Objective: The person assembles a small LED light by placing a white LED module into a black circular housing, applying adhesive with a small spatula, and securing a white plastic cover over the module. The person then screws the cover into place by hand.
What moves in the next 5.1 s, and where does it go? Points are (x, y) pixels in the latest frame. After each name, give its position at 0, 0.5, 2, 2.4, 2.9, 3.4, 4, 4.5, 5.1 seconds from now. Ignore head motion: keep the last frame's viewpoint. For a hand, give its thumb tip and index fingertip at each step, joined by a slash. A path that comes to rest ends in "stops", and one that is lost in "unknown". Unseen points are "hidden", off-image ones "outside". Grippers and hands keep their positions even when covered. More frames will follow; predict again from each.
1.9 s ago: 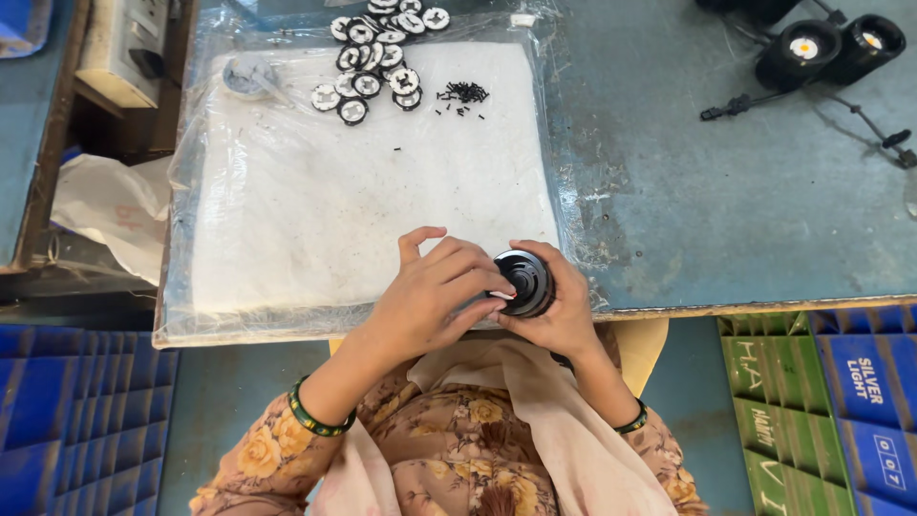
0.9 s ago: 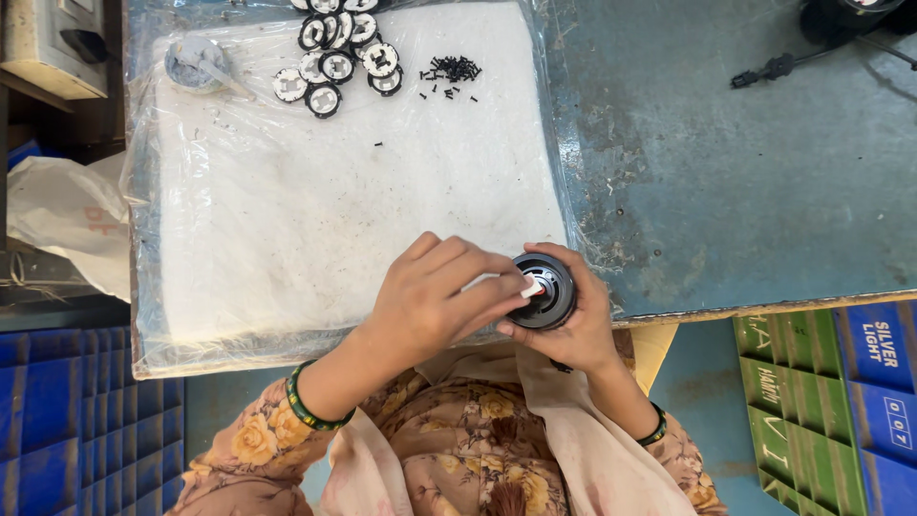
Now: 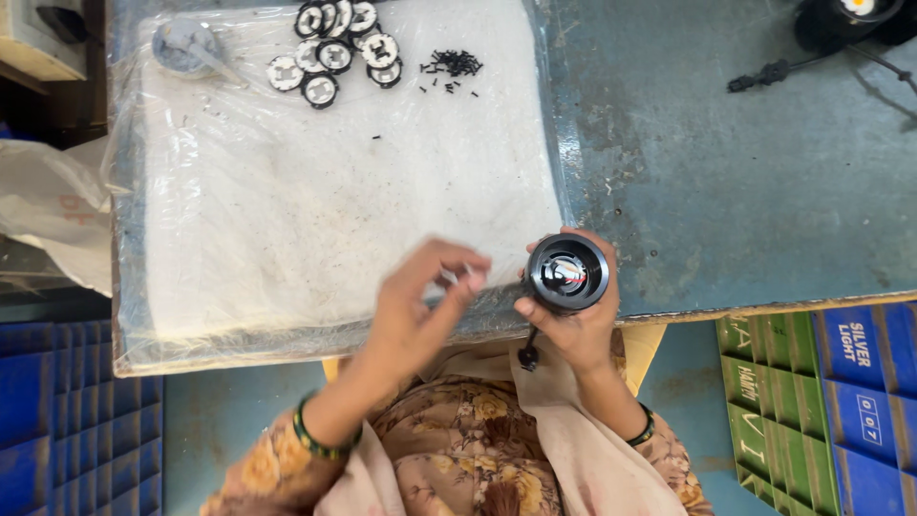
black round lamp housing with cable: (567, 272) (545, 333) (539, 381) (540, 384) (534, 378) (513, 357) (476, 287) (484, 272) (498, 282)
small white square LED module: (567, 272) (551, 332) (532, 393) (534, 401) (527, 395) (502, 370) (457, 303) (469, 297) (483, 290)
left hand: (490, 281)/(494, 260) (505, 363)/(508, 359) (490, 393)/(494, 389) (484, 396)/(502, 382) (478, 392)/(498, 377) (472, 393)/(465, 352) (428, 312)/(448, 291) (457, 318)/(461, 275) (462, 306)/(455, 290)
right hand: (519, 304)/(567, 235) (481, 374)/(539, 282) (478, 434)/(535, 316) (485, 438)/(538, 320) (478, 434)/(530, 312) (455, 395)/(514, 299) (442, 335)/(462, 241) (446, 321)/(468, 231) (460, 336)/(480, 249)

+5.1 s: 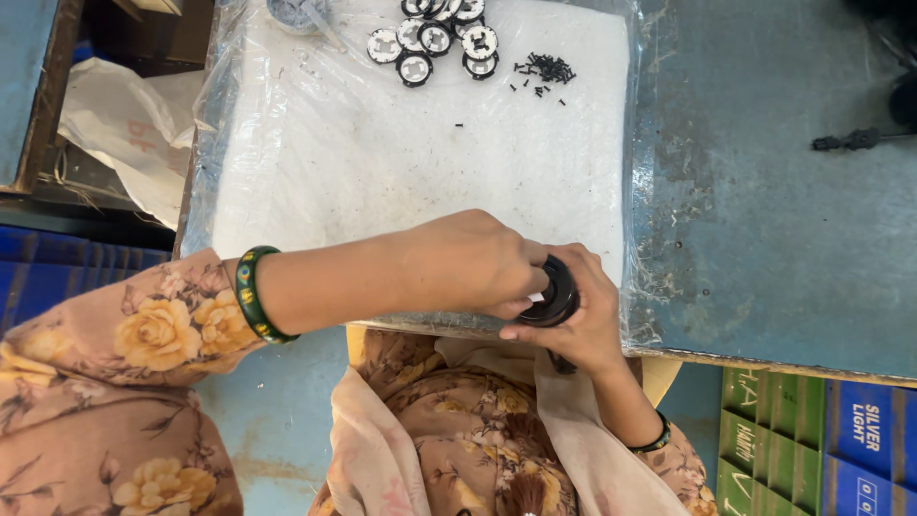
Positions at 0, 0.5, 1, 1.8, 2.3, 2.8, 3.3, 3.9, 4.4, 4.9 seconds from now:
small white square LED module: (536, 297) (535, 291) (535, 286) (534, 277) (543, 281) (548, 277) (542, 275) (544, 283) (546, 289) (550, 293)
left hand: (514, 308)/(509, 291) (519, 296)/(527, 279) (538, 279)/(524, 266) (530, 270)/(520, 255) (509, 296)/(515, 289) (508, 292)/(524, 286) (523, 287)/(530, 264) (523, 299)/(528, 275) (516, 290)/(535, 271) (541, 284)/(557, 258)
right hand: (501, 334)/(537, 258) (505, 332)/(540, 253) (495, 326)/(538, 253) (499, 321)/(542, 242) (504, 329)/(547, 249) (508, 327)/(549, 249) (506, 317)/(552, 242) (510, 322)/(559, 238) (562, 296)/(567, 275) (559, 304)/(562, 278)

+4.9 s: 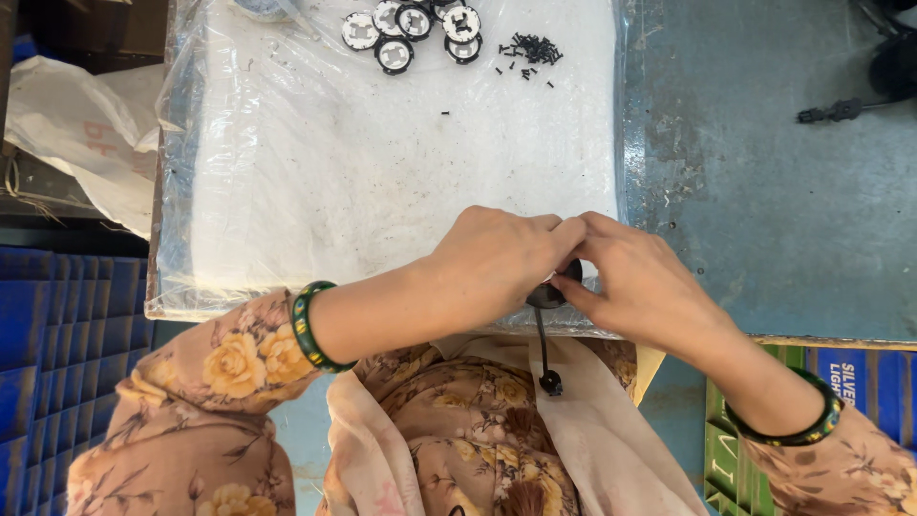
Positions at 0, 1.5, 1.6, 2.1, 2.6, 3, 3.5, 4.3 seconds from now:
black round lamp housing with cable: (550, 282) (510, 199) stops
small white square LED module: (550, 277) (514, 206) (516, 206) (525, 205) (527, 203) (527, 204) (526, 204) (520, 204)
left hand: (541, 268)/(556, 241) (500, 215)/(507, 205) (504, 215)/(510, 205) (516, 212)/(521, 203) (516, 208)/(524, 200) (517, 208)/(526, 201) (514, 209)/(523, 202) (510, 213)/(519, 203)
right hand: (559, 287)/(560, 260) (370, 50)/(375, 29) (352, 34)/(359, 13) outside outside outside outside outside

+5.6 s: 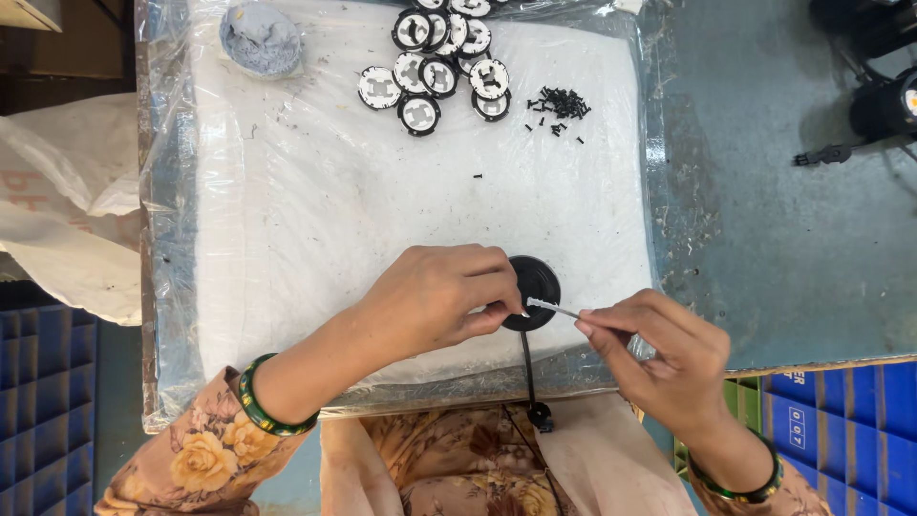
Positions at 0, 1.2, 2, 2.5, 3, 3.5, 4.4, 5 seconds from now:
black round lamp housing with cable: (526, 292) (526, 294) (546, 275) (547, 275) (533, 284) stops
small white square LED module: (521, 312) (518, 309) (542, 290) (555, 280) (532, 282) stops
small paste spatula: (555, 308) (543, 327) (328, 22) (313, 42) stops
left hand: (506, 317)/(504, 307) (503, 320)/(496, 309) (538, 294)/(543, 280) (546, 291)/(546, 275) (516, 289)/(517, 277) (513, 296)/(515, 279) (495, 308)/(510, 288) (500, 305)/(514, 290)
right hand: (591, 321)/(591, 309) (585, 356)/(575, 344) (361, 11)/outside (367, 38)/outside (600, 268)/(602, 257) (545, 319)/(547, 287) stops

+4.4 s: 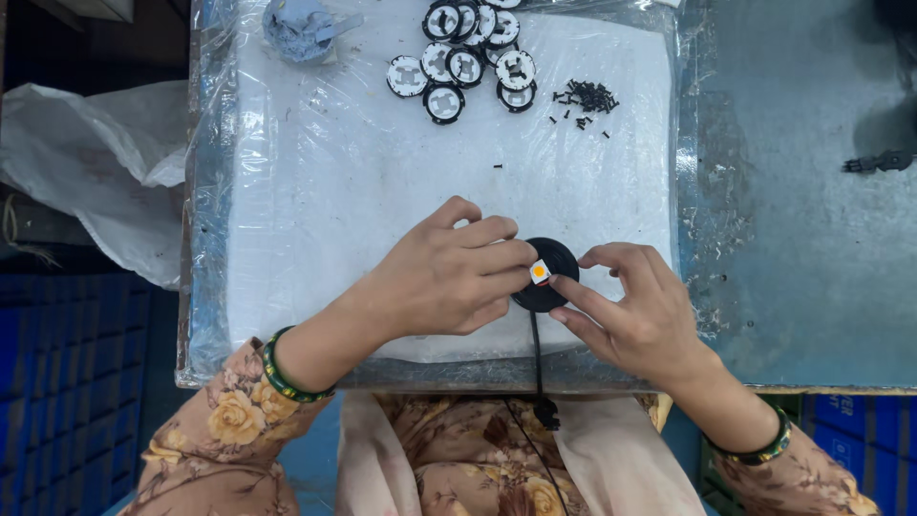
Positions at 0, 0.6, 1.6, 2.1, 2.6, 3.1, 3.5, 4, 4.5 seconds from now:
round white cover with black rim: (444, 103) (444, 103) (444, 103) (444, 103) (444, 103) (447, 125) (464, 234) (464, 236) (557, 274)
left hand: (502, 297)/(516, 278) (507, 294)/(521, 279) (509, 305)/(530, 285) (507, 292)/(523, 274) (440, 138)/(427, 103) (455, 135)/(426, 99) (465, 248)/(453, 207) (468, 250)/(455, 209) (541, 292)/(550, 253)
right hand: (554, 311)/(556, 280) (557, 309)/(560, 278) (546, 310)/(559, 286) (551, 308)/(577, 272) (573, 279)/(590, 247) (583, 280)/(600, 248) stops

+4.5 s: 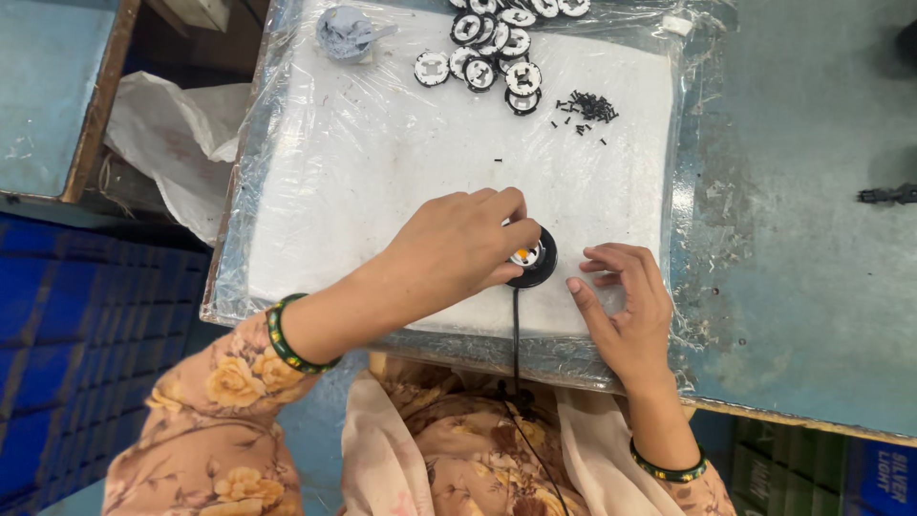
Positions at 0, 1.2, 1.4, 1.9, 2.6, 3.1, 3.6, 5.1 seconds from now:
left hand: (518, 277)/(528, 239) (491, 300)/(512, 266) (490, 292)/(507, 270) (487, 279)/(509, 277) (479, 280)/(513, 272) (479, 281)/(506, 267) (498, 307)/(513, 268) (498, 308)/(509, 271)
right hand: (573, 278)/(589, 251) (572, 281)/(589, 258) (569, 282)/(587, 258) (567, 294)/(587, 269) (530, 312)/(548, 283) (526, 319)/(551, 281) (525, 315)/(551, 275) (525, 318)/(546, 282)

